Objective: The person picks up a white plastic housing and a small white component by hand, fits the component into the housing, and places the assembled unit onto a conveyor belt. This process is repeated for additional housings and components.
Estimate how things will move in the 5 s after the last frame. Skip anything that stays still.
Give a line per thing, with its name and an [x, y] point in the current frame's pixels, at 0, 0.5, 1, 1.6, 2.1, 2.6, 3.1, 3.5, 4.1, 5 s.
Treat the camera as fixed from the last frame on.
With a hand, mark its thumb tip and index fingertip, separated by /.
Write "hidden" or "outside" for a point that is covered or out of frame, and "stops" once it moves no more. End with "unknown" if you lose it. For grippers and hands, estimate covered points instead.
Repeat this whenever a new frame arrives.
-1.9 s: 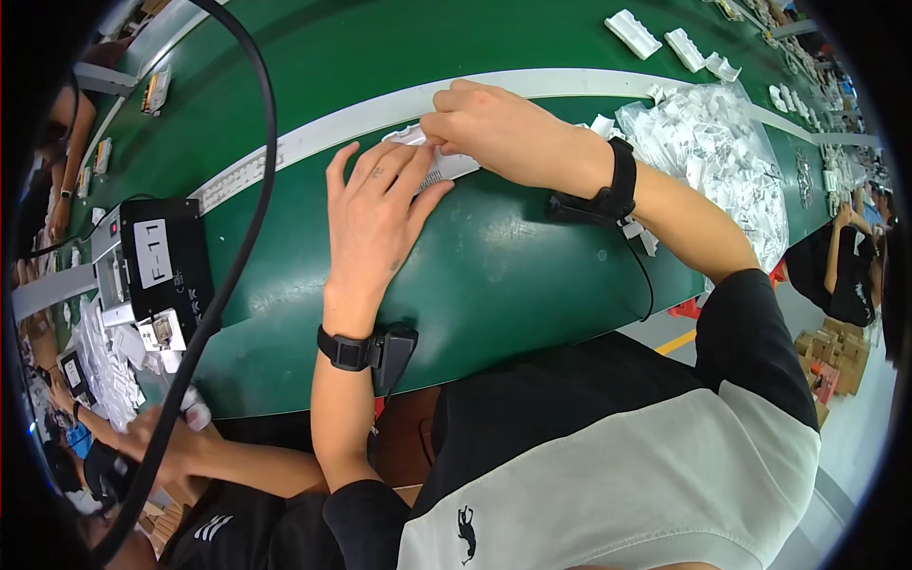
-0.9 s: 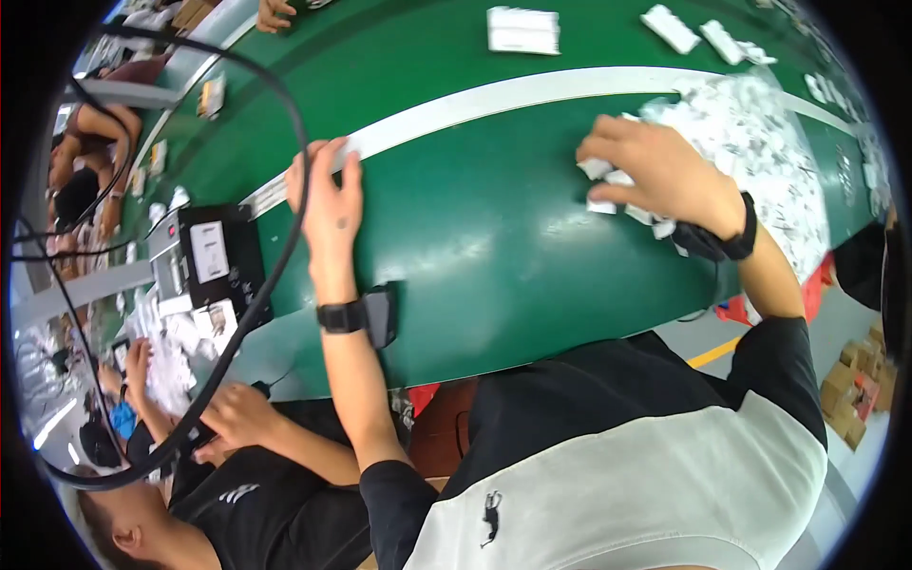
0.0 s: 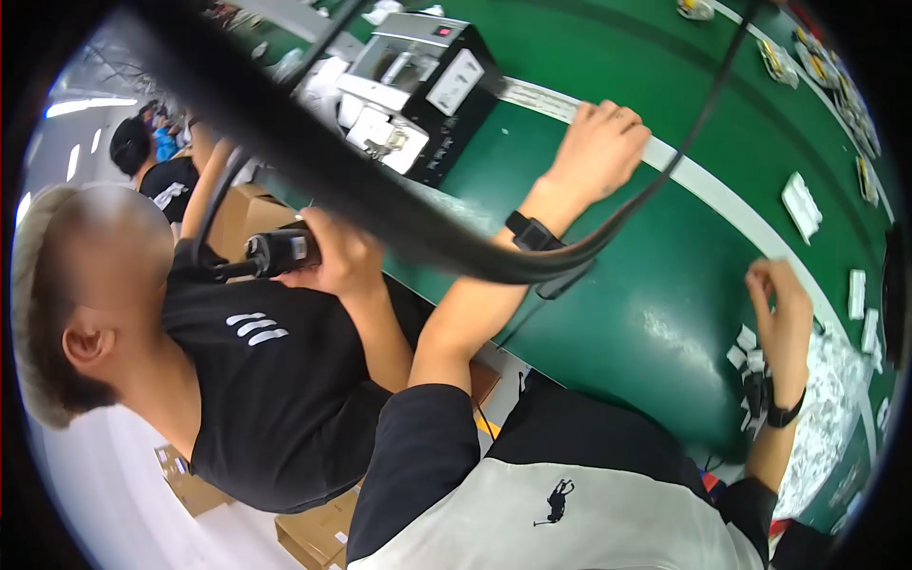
left hand: [634, 149]/[636, 140] [607, 117]/[618, 108] [647, 155]/[653, 151] [660, 181]/[671, 173] [661, 187]/[664, 184] [668, 171]/[669, 184] [667, 163]/[674, 167] [659, 156]/[665, 163] [654, 120]/[657, 140] [602, 70]/[611, 90]
right hand: [754, 279]/[758, 271] [654, 94]/[661, 90] [642, 99]/[646, 94] [647, 97]/[654, 98] [644, 92]/[650, 95] [666, 82]/[668, 86] [680, 83]/[684, 93] [678, 82]/[682, 92] [648, 72]/[654, 75] [556, 239]/[567, 225]

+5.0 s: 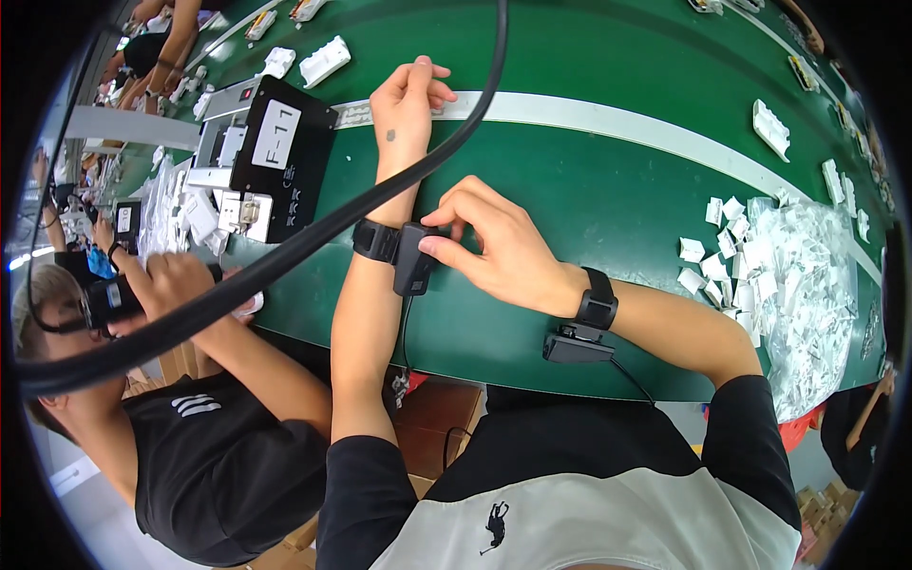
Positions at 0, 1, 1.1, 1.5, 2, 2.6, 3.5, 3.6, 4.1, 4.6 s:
white plastic housing: [325, 60] [325, 60] [324, 56] [505, 80] [611, 164] [617, 173] [625, 171] [628, 172] [633, 180] [742, 124]
small white plastic component: hidden hidden hidden hidden hidden [706, 187] [609, 150] [611, 150] [602, 147] hidden
left hand: [424, 56]/[445, 72] [348, 73]/[342, 64] [348, 72]/[339, 68] [512, 97]/[513, 91] [597, 202]/[610, 190] [587, 193]/[595, 166] [592, 190]/[607, 155] [591, 189]/[606, 157] [594, 184]/[603, 155] [405, 73]/[410, 39]
right hand: [429, 244]/[435, 225] [589, 173]/[623, 166] [680, 177]/[701, 172] [688, 254]/[697, 238] [689, 237]/[691, 219] [715, 201]/[700, 180] [622, 157]/[624, 151] [622, 157]/[623, 150] [613, 157]/[622, 149] [685, 93]/[692, 83]

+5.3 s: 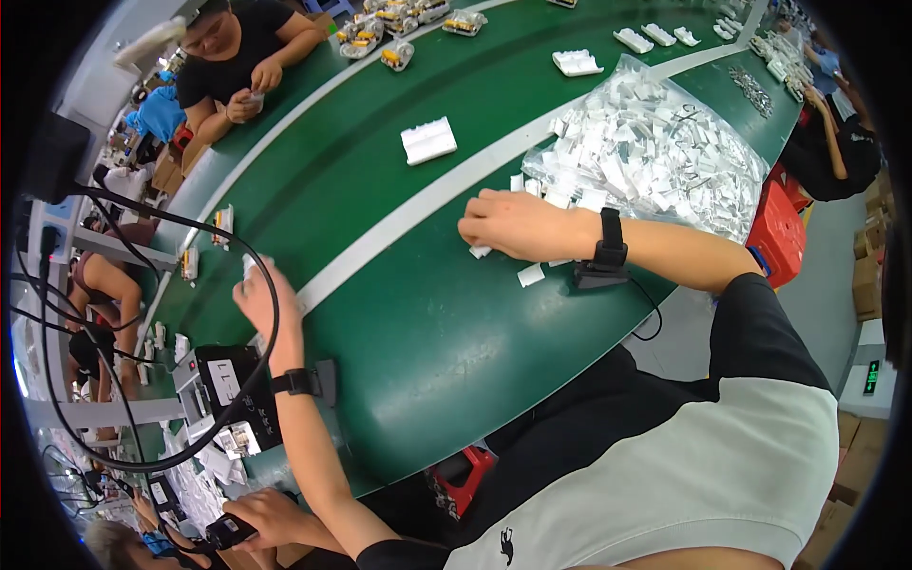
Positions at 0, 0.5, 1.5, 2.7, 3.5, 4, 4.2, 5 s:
white plastic housing: [254, 271] [395, 271] [392, 279] [392, 271] [388, 278] [350, 139] [435, 63] [435, 63]
small white plastic component: [479, 248] [475, 228] [419, 250] [423, 241] hidden hidden hidden hidden
left hand: [269, 272]/[268, 271] [415, 287]/[403, 268] [427, 292]/[410, 256] [429, 291]/[417, 263] [410, 248]/[405, 252] [352, 243]/[332, 225] [348, 264]/[334, 246] [353, 264]/[343, 256]
right hand: [475, 248]/[477, 238] [473, 239]/[471, 231] [422, 255]/[422, 244] [436, 243]/[436, 234] [421, 239]/[415, 230] [389, 182]/[379, 170] [355, 306]/[360, 300] [372, 338]/[369, 332]

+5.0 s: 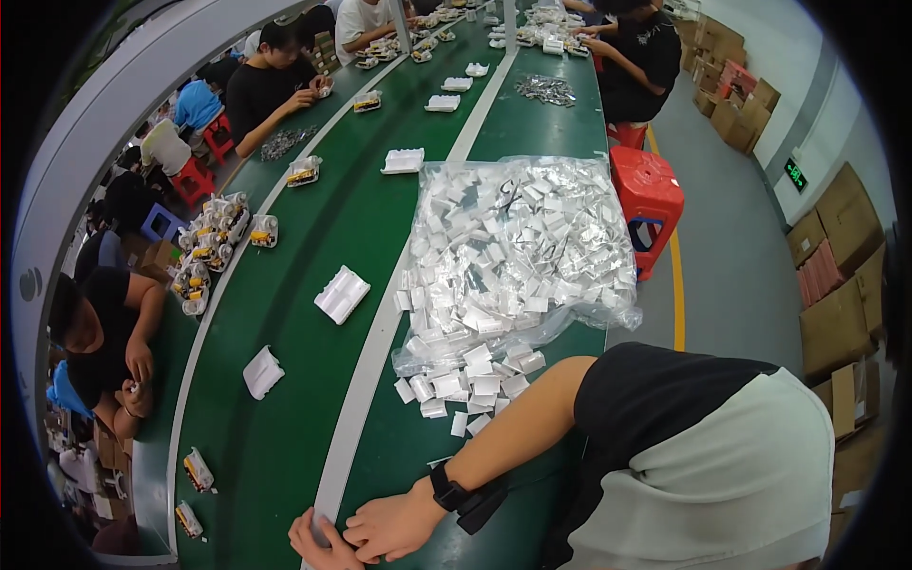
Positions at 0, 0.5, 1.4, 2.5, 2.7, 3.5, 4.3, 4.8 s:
left hand: [325, 517]/[312, 512] [333, 525]/[323, 516] [336, 526]/[327, 512] [333, 522]/[317, 512] [334, 523]/[317, 511] [332, 523]/[318, 512] [334, 523]/[316, 510] [320, 532]/[295, 520]
right hand: [387, 560]/[380, 557] [370, 556]/[367, 552] [364, 549]/[363, 554] [372, 560]/[366, 548] [378, 561]/[367, 551] [379, 562]/[370, 552] [378, 563]/[372, 553] [389, 565]/[384, 556]

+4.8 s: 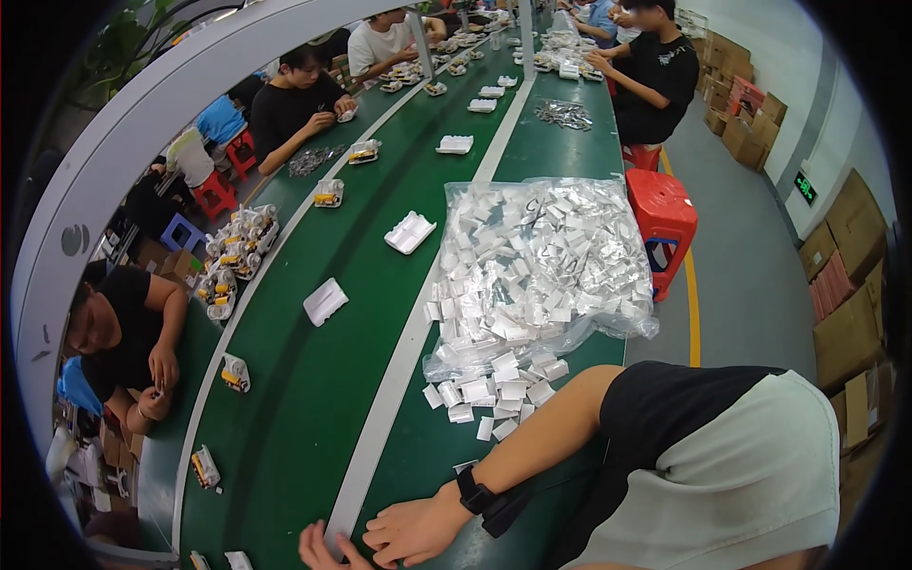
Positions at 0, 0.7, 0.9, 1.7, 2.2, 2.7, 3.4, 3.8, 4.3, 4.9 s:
white plastic housing: [238, 561] [240, 555] [249, 550] [411, 506] [418, 518] [417, 515] [430, 516] [432, 511] [424, 497] [421, 486]
small white plastic component: hidden hidden hidden [426, 428] [417, 494] [418, 498] hidden hidden hidden hidden
left hand: [335, 536]/[311, 523] [253, 569]/[237, 568] [261, 559]/[241, 553] [414, 505]/[401, 489] [424, 508]/[418, 508] [422, 506]/[417, 509] [422, 503]/[416, 506] [425, 499]/[418, 498] [416, 490]/[411, 490] [409, 492]/[401, 489]
right hand: outside/[401, 563] [401, 544]/[383, 535] [423, 482]/[404, 469] [426, 439]/[418, 428] [425, 489]/[424, 483] [425, 493]/[425, 485] [423, 489]/[416, 488] [424, 487]/[419, 488] [416, 465]/[411, 459] [417, 466]/[414, 463]

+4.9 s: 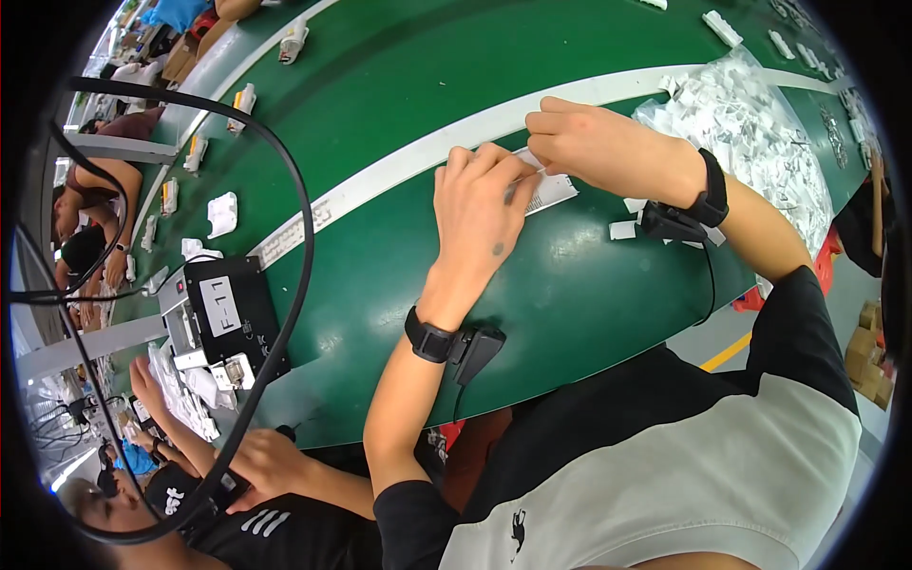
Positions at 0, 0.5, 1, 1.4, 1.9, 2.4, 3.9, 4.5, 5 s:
white plastic housing: [542, 181] [630, 8] stops
white plastic housing: [222, 214] [219, 213] [290, 167] [546, 174] [518, 188] [512, 196] [512, 192] [510, 185] [506, 69]
small white plastic component: hidden hidden hidden hidden [556, 155] [550, 143] [505, 171] hidden hidden
left hand: [523, 177]/[518, 168] [236, 215]/[229, 210] [289, 181]/[289, 164] [515, 209]/[521, 178] [494, 221]/[490, 189] [508, 221]/[494, 176] [510, 218]/[509, 181] [497, 212]/[492, 170] [220, 202]/[219, 206]
right hand: [556, 162]/[559, 157] [622, 107]/[620, 97] [603, 128]/[596, 123] [563, 175]/[566, 164] [578, 159]/[557, 161] [559, 137]/[560, 129] [521, 179]/[509, 165] [525, 168]/[520, 155] [620, 122]/[617, 108]

